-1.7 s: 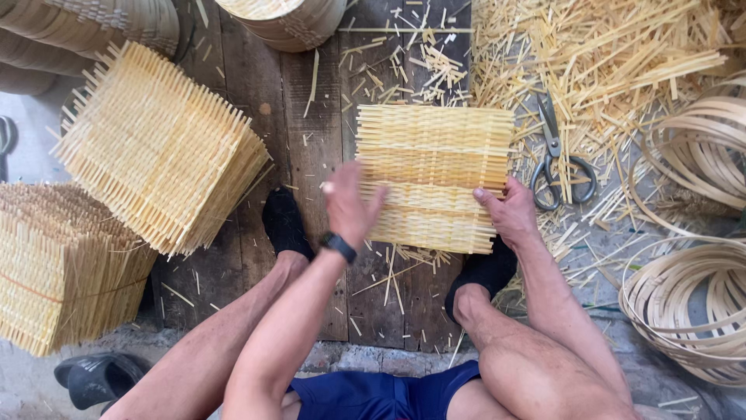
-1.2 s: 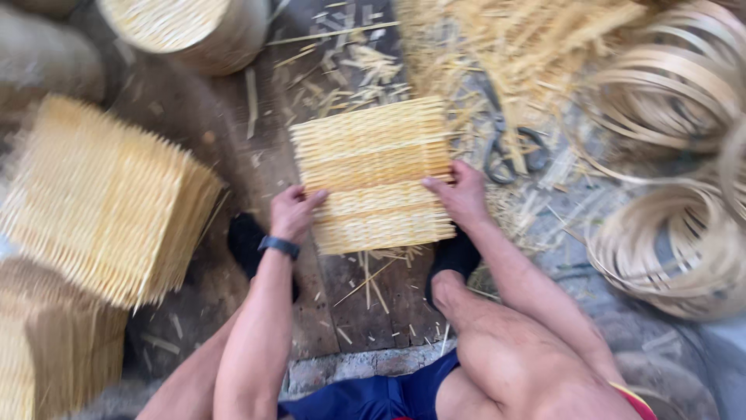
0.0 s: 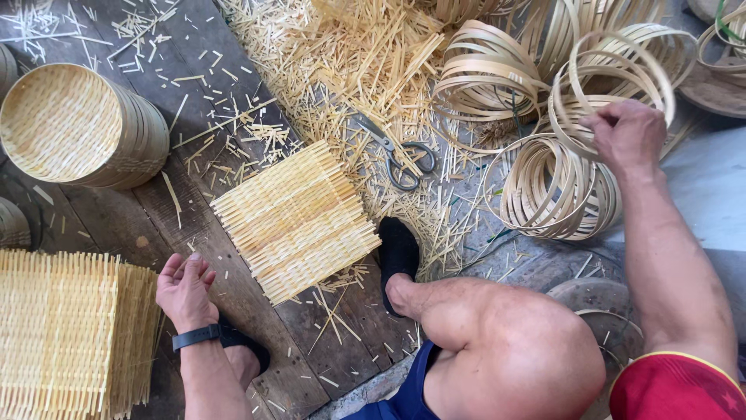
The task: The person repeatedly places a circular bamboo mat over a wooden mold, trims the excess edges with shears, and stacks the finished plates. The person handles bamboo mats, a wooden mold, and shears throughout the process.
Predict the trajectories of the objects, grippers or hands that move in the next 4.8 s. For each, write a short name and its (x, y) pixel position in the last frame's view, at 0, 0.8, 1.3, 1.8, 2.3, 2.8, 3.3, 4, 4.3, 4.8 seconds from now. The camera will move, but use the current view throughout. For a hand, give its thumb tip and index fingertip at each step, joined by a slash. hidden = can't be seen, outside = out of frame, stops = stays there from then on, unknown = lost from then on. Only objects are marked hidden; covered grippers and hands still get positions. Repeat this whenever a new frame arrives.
woven bamboo mat: (296, 222) (296, 222) (296, 222) (296, 222) (296, 222) (296, 222) (296, 222) (296, 222) (309, 215) (308, 211)
single bamboo hoop: (618, 86) (274, 198) (308, 242) (288, 227) (302, 230) (308, 230) (316, 226) (319, 230) (322, 224) (322, 224)
small bunch of bamboo hoops: (606, 99) (604, 121) stops
left hand: (195, 257)/(178, 256) (171, 244)/(192, 243) (207, 230)/(215, 257) (199, 248)/(211, 267) (248, 253)/(240, 249) (261, 260)/(252, 252) (269, 254)/(259, 249) (272, 255)/(263, 252) (284, 189)/(277, 180) (278, 187)/(274, 182)
right hand: (584, 122)/(594, 117) (337, 129)/(327, 160) (323, 180)/(338, 208) (330, 178)/(341, 206) (334, 205)/(335, 197) (345, 208)/(344, 201) (351, 204)/(353, 195) (345, 216)/(349, 189) (317, 264)/(286, 240) (305, 280)/(289, 239)

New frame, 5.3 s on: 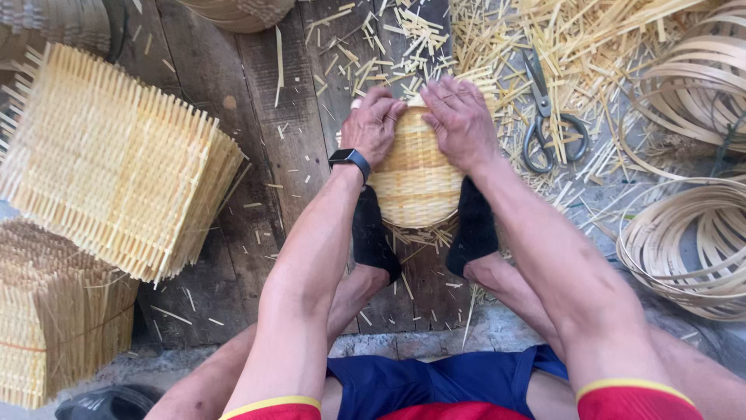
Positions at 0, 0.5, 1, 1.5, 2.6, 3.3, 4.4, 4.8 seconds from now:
woven bamboo mat: (417, 161) (412, 168) (413, 170) (411, 176) (399, 199) (414, 186) (413, 189) (407, 193)
single bamboo hoop: (417, 167) (411, 168) (412, 169) (409, 174) (392, 193) (409, 185) (409, 188) (404, 193)
metal shears: (544, 114) (544, 114) (544, 114) (544, 114) (544, 114) (531, 166) (479, 155) (469, 155)
round wooden mold: hidden hidden hidden hidden (401, 191) (416, 183) (415, 187) (411, 192)
left hand: (403, 106)/(399, 108) (405, 105)/(396, 122) (391, 106)/(384, 128) (406, 129)/(392, 133) (434, 210)/(398, 153) (431, 217)/(425, 147) (413, 221)/(430, 157) (403, 211)/(425, 154)
right hand: (422, 118)/(421, 94) (449, 110)/(455, 134) (455, 108)/(460, 145) (538, 129)/(523, 120) (591, 57)/(603, 45) (526, 197)/(538, 188) (498, 162)/(513, 157) (494, 154)/(505, 153)

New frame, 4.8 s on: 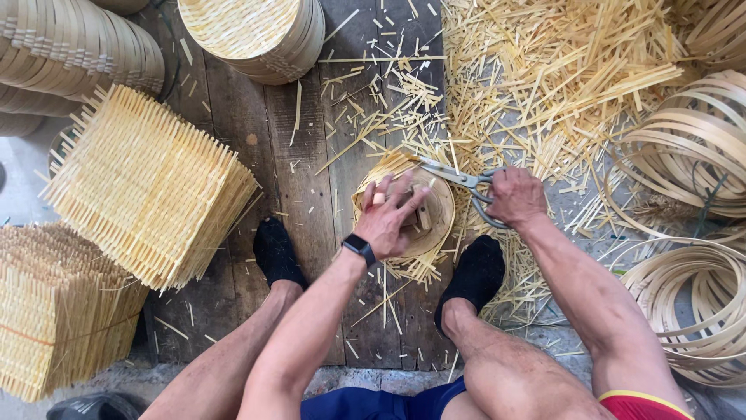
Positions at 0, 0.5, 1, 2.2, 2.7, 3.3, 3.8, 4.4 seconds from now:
metal shears: (469, 182) (476, 183) (472, 186) (458, 184) (453, 182) (460, 183) (466, 185) (455, 183)
left hand: (400, 229)/(420, 178) (424, 235)/(387, 173) (410, 248)/(410, 178) (415, 244)/(396, 179) (399, 257)/(420, 188) (420, 237)/(415, 194) (412, 244)/(406, 184) (405, 253)/(420, 190)
right hand: (493, 183)/(504, 183) (497, 190)/(509, 187) (493, 191)/(504, 184) (471, 204)/(498, 180) (468, 201)/(494, 182) (486, 190)/(496, 184) (489, 186)/(500, 186) (477, 197)/(496, 183)

